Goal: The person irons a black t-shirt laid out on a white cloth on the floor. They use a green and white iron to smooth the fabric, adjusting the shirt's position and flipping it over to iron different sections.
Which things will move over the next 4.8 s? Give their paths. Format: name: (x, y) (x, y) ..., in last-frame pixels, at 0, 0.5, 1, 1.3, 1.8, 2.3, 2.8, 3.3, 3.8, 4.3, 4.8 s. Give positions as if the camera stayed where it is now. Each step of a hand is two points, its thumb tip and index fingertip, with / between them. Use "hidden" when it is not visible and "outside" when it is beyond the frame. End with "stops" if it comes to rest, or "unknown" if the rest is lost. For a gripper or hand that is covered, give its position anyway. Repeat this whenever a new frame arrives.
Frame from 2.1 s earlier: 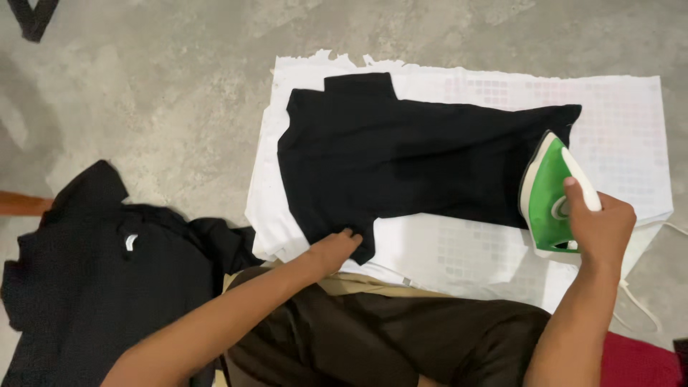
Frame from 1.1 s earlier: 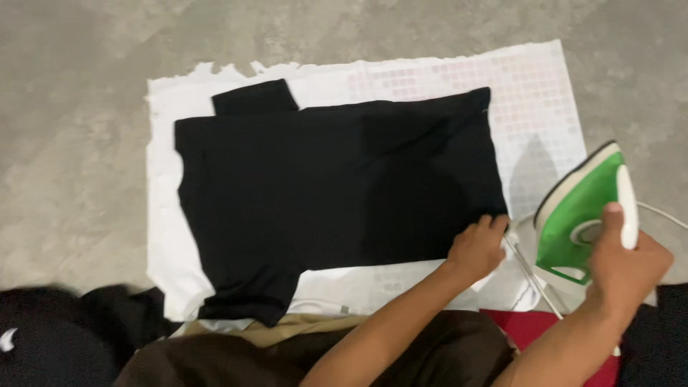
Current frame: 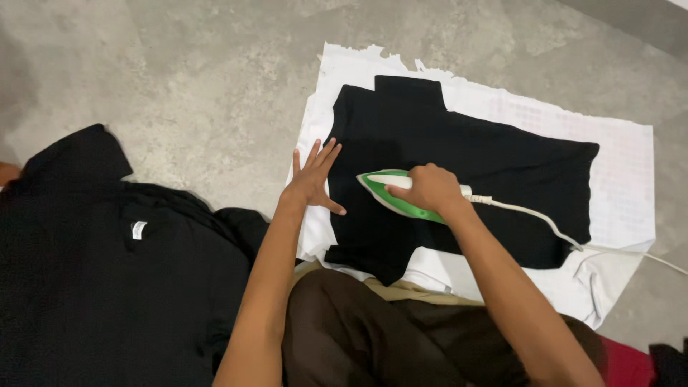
green and white iron: (412, 196) (474, 217) (480, 225) (488, 235) (494, 233) (416, 224) (387, 192) (387, 193) (390, 203) (377, 228) (380, 234)
black t-shirt: (451, 177) (451, 177) (460, 177) (466, 178) (474, 174) (468, 180) stops
left hand: (347, 216)/(339, 147) (347, 185)/(339, 148) (340, 176)/(322, 178) (354, 162)/(339, 170) (405, 124)/(403, 104) (361, 254)/(375, 239) (354, 257)/(370, 243) (353, 259)/(370, 245) (350, 248)/(354, 242) (324, 190)/(347, 182) (341, 210)/(344, 191)
right hand: (386, 190)/(411, 188) (456, 210)/(479, 215) (475, 216)/(500, 238) (488, 228)/(513, 250) (498, 231)/(512, 248) (412, 218)/(427, 218) (381, 170)/(399, 180) (382, 171)/(397, 183) (378, 183)/(398, 194) (355, 226)/(378, 222) (360, 237)/(382, 230)

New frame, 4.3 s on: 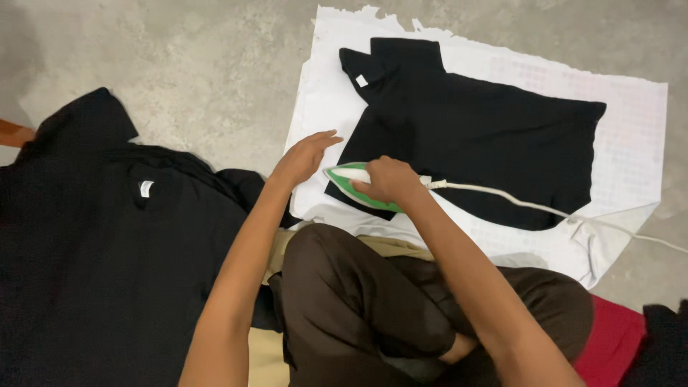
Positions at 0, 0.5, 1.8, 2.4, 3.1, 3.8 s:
green and white iron: (371, 185) (374, 192) (382, 156) (383, 153) (387, 173) (504, 157)
left hand: (320, 149)/(342, 141) (338, 171)/(341, 152) (338, 205)/(346, 196) (336, 203)/(348, 192) (334, 205)/(345, 194) (335, 199)/(348, 189)
right hand: (348, 182)/(373, 181) (354, 193)/(377, 189) (370, 130)/(391, 141) (371, 128)/(387, 137) (366, 166)/(384, 168) (512, 157)/(517, 163)

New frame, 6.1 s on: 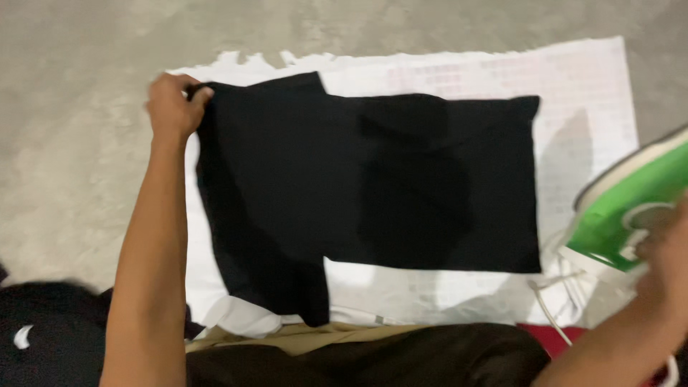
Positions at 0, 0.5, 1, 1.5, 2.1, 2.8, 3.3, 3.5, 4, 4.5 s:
green and white iron: (634, 210) (650, 200) (582, 208) (345, 223) (270, 217) (367, 203) (344, 215) (298, 212) (471, 218) (475, 137)
left hand: (204, 88)/(197, 84) (506, 259)/(511, 254) (389, 244)/(392, 225) (251, 278)/(250, 272) (218, 273)/(196, 193) (225, 268)/(203, 185) (259, 255)/(225, 185) (257, 260)/(223, 185) (258, 260)/(223, 188) (434, 250)/(440, 228)
right hand: outside/(659, 206) outside/(678, 210) (595, 194)/(597, 213) (325, 226)/(347, 205) (235, 214)/(273, 198) (342, 201)/(376, 190) (314, 218)/(349, 210) (260, 219)/(295, 206) (443, 212)/(478, 219) (448, 128)/(488, 134)

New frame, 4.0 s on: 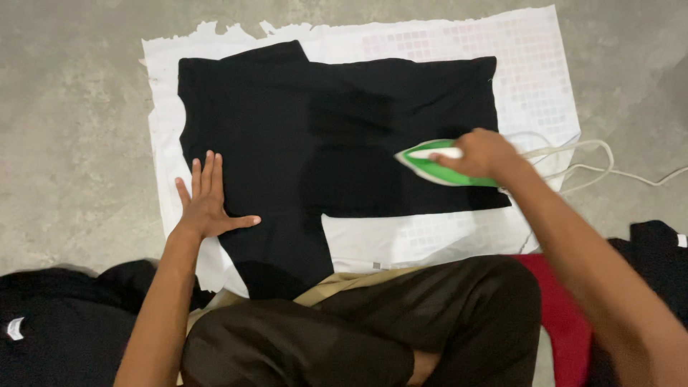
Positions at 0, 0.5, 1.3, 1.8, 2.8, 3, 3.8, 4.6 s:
green and white iron: (451, 162) (452, 86) (403, 158) (356, 183) (463, 165) (414, 170) (290, 179) (365, 173)
left hand: (260, 222)/(218, 156) (422, 196)/(424, 177) (300, 201)/(295, 170) (257, 225)/(215, 164) (250, 230)/(206, 162) (252, 228)/(206, 162) (242, 225)/(199, 148) (270, 222)/(230, 147)
right hand: (428, 159)/(457, 164) (429, 78)/(461, 84) (375, 161)/(400, 153) (331, 186)/(359, 177) (437, 163)/(462, 163) (389, 172)/(417, 169) (249, 186)/(272, 172) (335, 180)/(359, 172)

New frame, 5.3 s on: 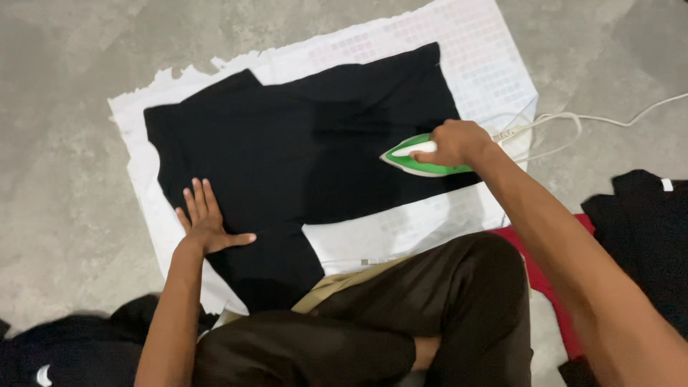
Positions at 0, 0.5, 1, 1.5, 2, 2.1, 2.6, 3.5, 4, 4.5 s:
green and white iron: (432, 154) (294, 181) (404, 167) (387, 183) (338, 199) (326, 205) (396, 185) (328, 182) (446, 146) (481, 124)
black t-shirt: (301, 154) (301, 154) (301, 154) (301, 154) (301, 154) (301, 154) (301, 154) (301, 154) (301, 154) (313, 164)
left hand: (256, 243)/(205, 182) (255, 243)/(204, 182) (253, 244)/(203, 183) (254, 244)/(203, 183) (255, 244)/(204, 184) (256, 245)/(204, 184) (254, 243)/(204, 183) (257, 243)/(207, 184) (256, 249)/(212, 190) (425, 204)/(430, 204)
right hand: (408, 159)/(436, 153) (261, 196)/(281, 181) (384, 176)/(414, 170) (369, 198)/(394, 185) (312, 222)/(336, 207) (296, 224)/(320, 210) (373, 197)/(401, 188) (305, 197)/(331, 183) (427, 141)/(453, 137) (501, 97)/(504, 137)

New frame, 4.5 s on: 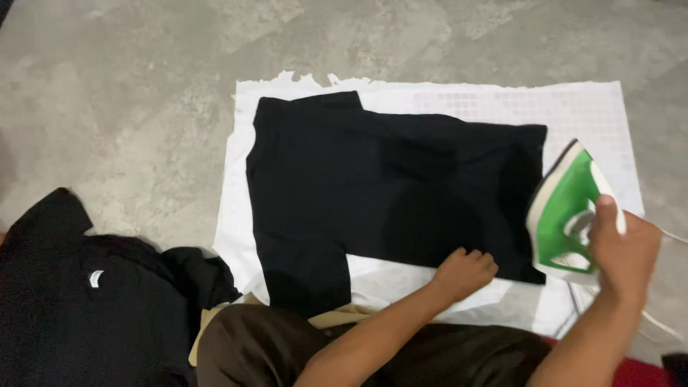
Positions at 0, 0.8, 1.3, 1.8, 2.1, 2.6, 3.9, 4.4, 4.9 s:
green and white iron: (573, 217) (590, 215) (588, 212) (602, 199) (612, 196) (613, 198) hidden (437, 218) (333, 223)
black t-shirt: (385, 191) (388, 196) (396, 173) (408, 159) (411, 167) (393, 179) (401, 185) (369, 182) (369, 182)
left hand: (480, 273)/(484, 275) (314, 112)/(312, 107) outside (518, 153)/(523, 123) (514, 220)/(506, 210) (476, 179)/(483, 174) (492, 300)/(501, 293) (280, 259)/(276, 225) (285, 248)/(269, 176)
right hand: (606, 198)/(595, 240) (623, 201)/(616, 216) (621, 204)/(602, 233) (631, 191)/(621, 233) (643, 190)/(637, 237) (644, 191)/(638, 241) unknown

